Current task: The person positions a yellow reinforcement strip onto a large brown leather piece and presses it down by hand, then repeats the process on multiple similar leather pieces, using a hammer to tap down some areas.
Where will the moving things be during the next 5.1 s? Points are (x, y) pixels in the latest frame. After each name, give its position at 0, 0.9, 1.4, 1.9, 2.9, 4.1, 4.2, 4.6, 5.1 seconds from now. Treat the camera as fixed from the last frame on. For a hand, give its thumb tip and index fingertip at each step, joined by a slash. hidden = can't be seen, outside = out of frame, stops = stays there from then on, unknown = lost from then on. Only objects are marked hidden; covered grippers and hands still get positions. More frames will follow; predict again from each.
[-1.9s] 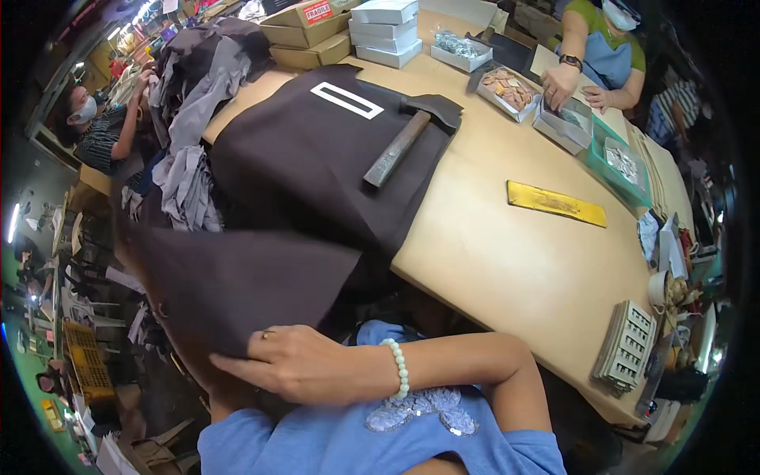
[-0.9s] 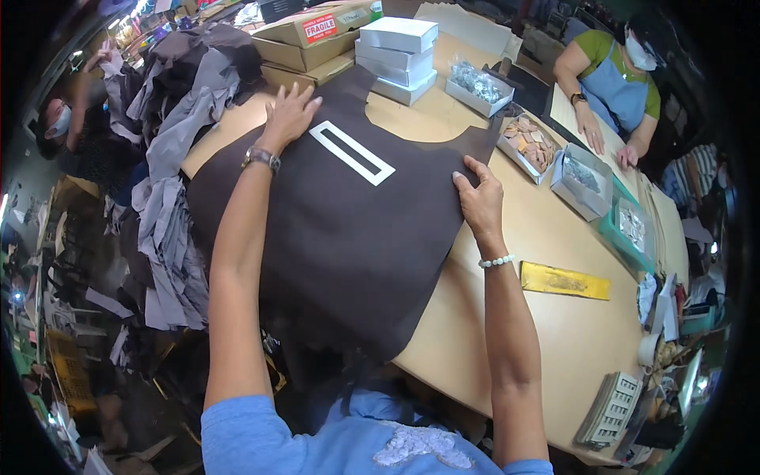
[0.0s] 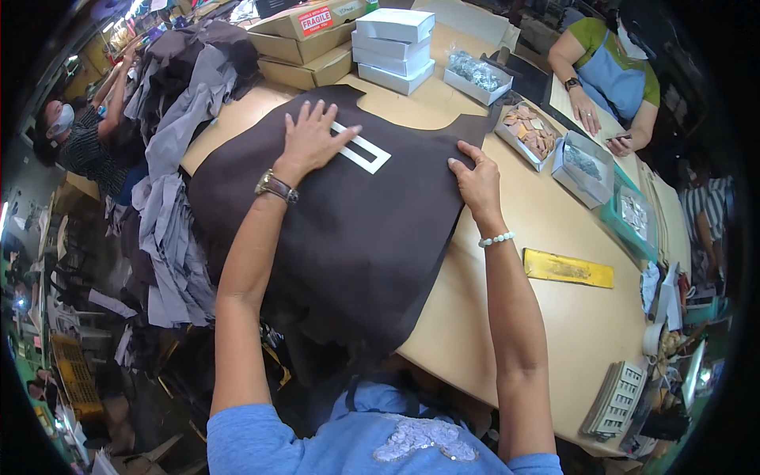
dark brown leather panel: hidden hidden hidden hidden outside (546, 375) (533, 360) (529, 361) (516, 357)
hammer: hidden (463, 187) (479, 198) (378, 200) (413, 205) stops
left hand: (349, 129)/(340, 108) (364, 147)/(330, 116) (365, 147)/(331, 115) (354, 148)/(327, 117) (303, 108)/(313, 85) (498, 340)/(503, 300) (474, 329)/(476, 275) (458, 336)/(469, 282) (496, 409)/(517, 366)
right hand: (451, 160)/(460, 145) (418, 226)/(403, 198) (444, 218)/(440, 206) (344, 225)/(345, 216) (540, 432)/(554, 430) (570, 344)/(574, 316) (558, 343)/(577, 328) (522, 396)/(558, 379) (564, 370)/(589, 357)

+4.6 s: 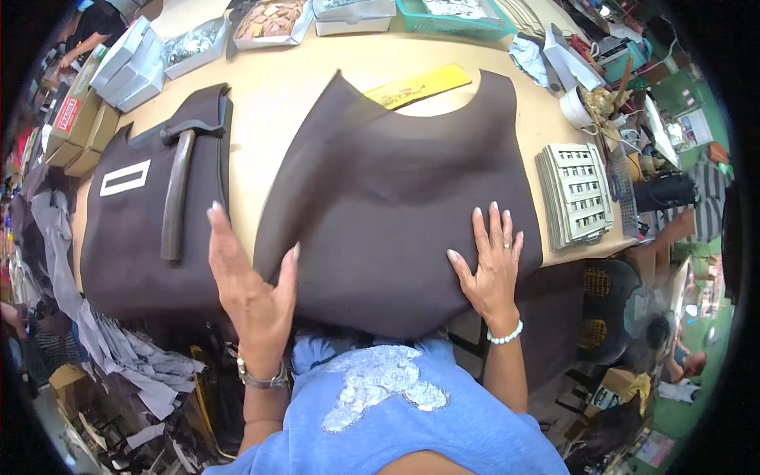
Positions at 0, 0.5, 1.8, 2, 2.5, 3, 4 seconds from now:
dark brown leather panel: (398, 220) (385, 229) stops
yellow strip: (413, 88) (413, 88) (371, 143) (379, 190) (388, 188) (382, 185) (382, 184)
left hand: (283, 252)/(209, 207) (421, 287)/(403, 229) (447, 298)/(433, 234) (450, 297)/(434, 235) (316, 222)/(296, 189) (307, 227)/(286, 197) (309, 225)/(290, 195)
right hand: (448, 254)/(478, 211) (471, 198)/(497, 167) (365, 130)/(393, 110) (432, 173)/(445, 153) (497, 187)/(505, 176) (503, 188)/(507, 173) (498, 186)/(508, 174)

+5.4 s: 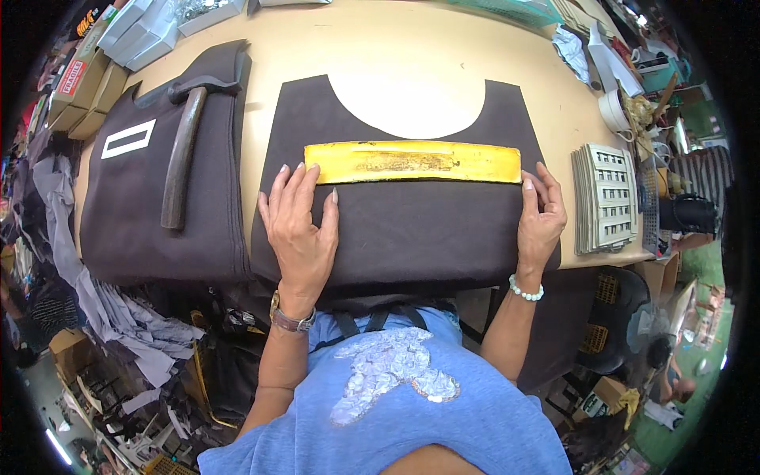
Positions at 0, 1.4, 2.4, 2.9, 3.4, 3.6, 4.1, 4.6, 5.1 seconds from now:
white rectangular slotted frame: hidden hidden (655, 174) (423, 203) (422, 201) (418, 202) (417, 202) (416, 199) (422, 195)
left hand: (326, 198)/(314, 169) (331, 193)/(351, 157) (332, 187)/(352, 159) (336, 163)/(344, 138) (350, 200)/(351, 134) (345, 202)/(349, 135) (344, 204)/(352, 135) (345, 227)/(364, 208) (332, 226)/(362, 204)
right hand: (528, 181)/(538, 166) (614, 235)/(620, 228) (658, 232)/(667, 218) (490, 196)/(506, 165) (487, 194)/(506, 165) (490, 201)/(512, 172) (486, 206)/(510, 179) (495, 209)/(490, 194) (391, 223)/(389, 183)

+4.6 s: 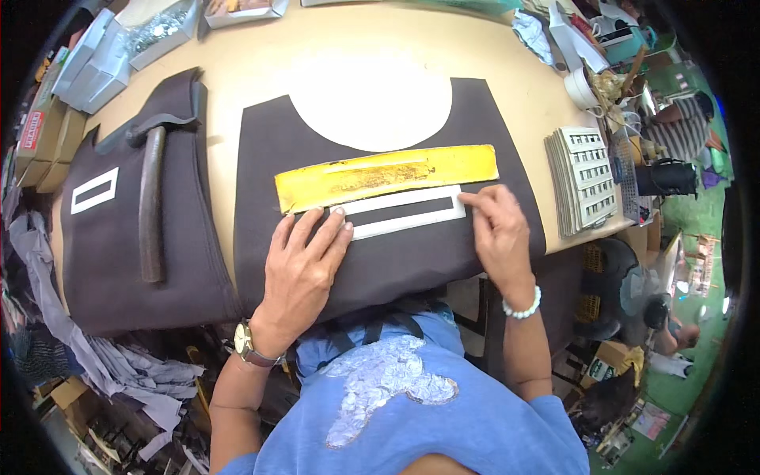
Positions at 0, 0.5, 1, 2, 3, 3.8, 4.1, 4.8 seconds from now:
dark brown leather panel: (386, 223) (386, 223) (386, 223) (386, 223) (274, 290) (133, 308) (161, 261) (153, 242)
yellow strip: (386, 173) (386, 173) (386, 173) (394, 166) (391, 46) stops
white rectangular slotted frame: (398, 211) (403, 208) (403, 208) (403, 208) (210, 296) (62, 248) (103, 191) (114, 178)
left hand: (330, 250)/(348, 228) (317, 251)/(344, 224) (311, 248)/(348, 221) (290, 221)/(296, 197) (137, 373)/(98, 364) unknown
right hand: (478, 210)/(471, 196) (376, 240)/(369, 200) (467, 209)/(465, 179) (459, 189)/(450, 171) (449, 211)/(460, 195) (128, 199)/(110, 190) (186, 142)/(178, 116) (183, 120)/(189, 90)

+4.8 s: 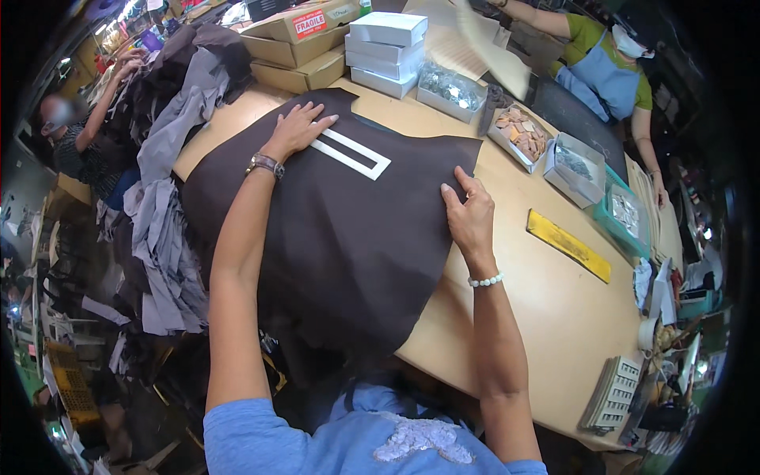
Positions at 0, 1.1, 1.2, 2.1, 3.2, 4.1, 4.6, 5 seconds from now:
dark brown leather panel: hidden hidden hidden hidden (535, 474) outside (615, 442) (554, 361)
hammer: hidden (460, 197) (462, 195) (387, 188) (410, 211) stops
left hand: (333, 123)/(328, 110) (373, 166)/(351, 129) (375, 167)/(351, 129) (360, 166)/(350, 130) (354, 151)/(355, 115) (463, 307)/(469, 274) (510, 450)/(548, 412) (449, 342)/(452, 284)
right hand: (447, 187)/(461, 168) (400, 219)/(392, 191) (414, 217)/(406, 193) (361, 201)/(359, 190) (372, 392)/(371, 380) (544, 459)/(541, 452) (592, 439)/(607, 412) (553, 362)/(580, 351)

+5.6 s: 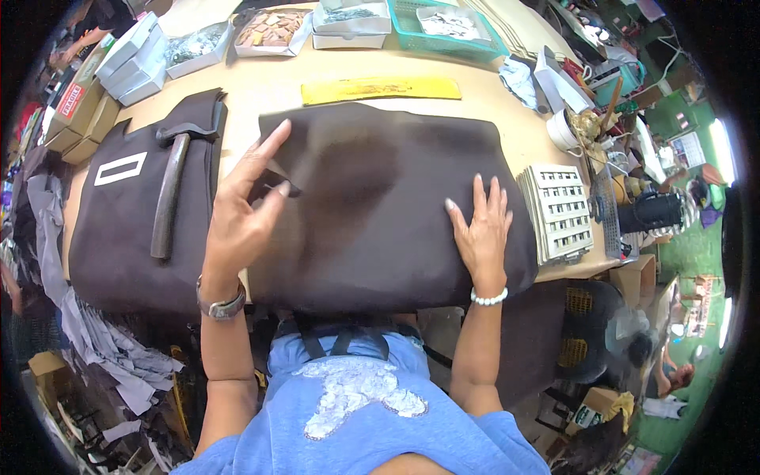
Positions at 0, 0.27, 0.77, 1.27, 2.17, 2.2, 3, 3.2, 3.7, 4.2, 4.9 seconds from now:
dark brown leather panel: (386, 208) (366, 213) (363, 230) stops
yellow strip: (381, 88) (381, 88) (381, 88) (370, 89) (358, 208) (360, 208) (371, 191) stops
left hand: (277, 194)/(277, 134) (246, 202)/(236, 148) (378, 281)/(368, 226) (381, 298)/(367, 245) (353, 277)/(339, 235) (341, 269)/(325, 228) (292, 226)/(277, 193) (288, 228)/(273, 193) (289, 228)/(273, 194) (289, 230)/(274, 195) (288, 231)/(276, 199)
right hand: (450, 204)/(482, 181) (441, 243)/(479, 225) (428, 222)/(455, 190) (413, 99)/(425, 81) (436, 187)/(450, 173) (446, 194)/(459, 180) (478, 210)/(485, 192) (480, 211)/(487, 194) (482, 208)/(487, 192) (480, 210)/(487, 194) (473, 214)/(478, 198)

